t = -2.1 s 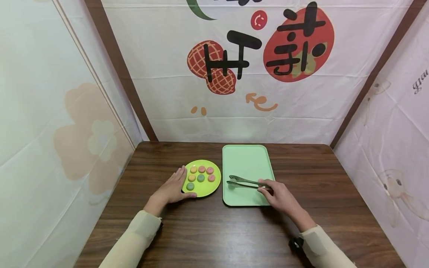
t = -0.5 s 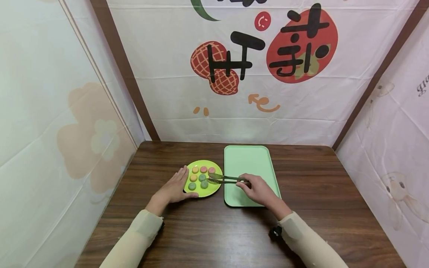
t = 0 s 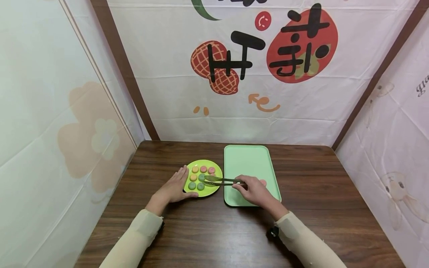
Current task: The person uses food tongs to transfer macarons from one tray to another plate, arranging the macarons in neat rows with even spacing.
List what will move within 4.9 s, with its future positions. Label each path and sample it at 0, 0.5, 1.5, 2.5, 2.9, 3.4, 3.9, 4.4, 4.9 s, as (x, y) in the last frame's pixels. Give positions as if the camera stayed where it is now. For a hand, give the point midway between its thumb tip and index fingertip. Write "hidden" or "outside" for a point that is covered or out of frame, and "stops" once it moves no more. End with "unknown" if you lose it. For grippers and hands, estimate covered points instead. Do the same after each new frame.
metal food tongs: (224, 182) (225, 182) (243, 181) (262, 180) (268, 181) (274, 182) (277, 184) stops
right hand: (224, 186) (225, 186) (243, 186) (263, 186) (269, 187) (275, 189) (278, 191) stops

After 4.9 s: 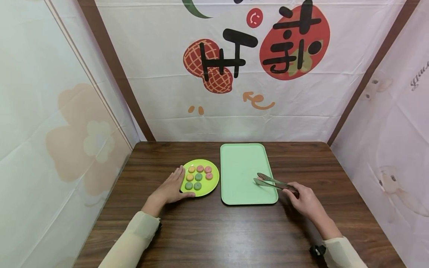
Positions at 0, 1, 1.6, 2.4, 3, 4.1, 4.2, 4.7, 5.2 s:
metal food tongs: (275, 183) (267, 181) (259, 178) (250, 177) (241, 178) (226, 181) (226, 182) (223, 182) (222, 181)
pink macaron: (261, 179) (252, 177) (245, 176) (236, 175) (226, 176) (211, 182) stops
right hand: (275, 189) (268, 187) (260, 184) (251, 182) (242, 182) (226, 184) (225, 184) (223, 184) (221, 183)

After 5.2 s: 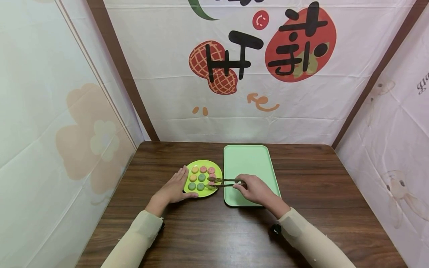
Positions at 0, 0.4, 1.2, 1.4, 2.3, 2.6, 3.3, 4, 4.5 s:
metal food tongs: (225, 182) (225, 182) (226, 182) (227, 181) (246, 175) (254, 174) (274, 170) (291, 170) hidden
right hand: (225, 185) (225, 185) (226, 184) (228, 183) (246, 180) (253, 179) (273, 177) (290, 175) unknown

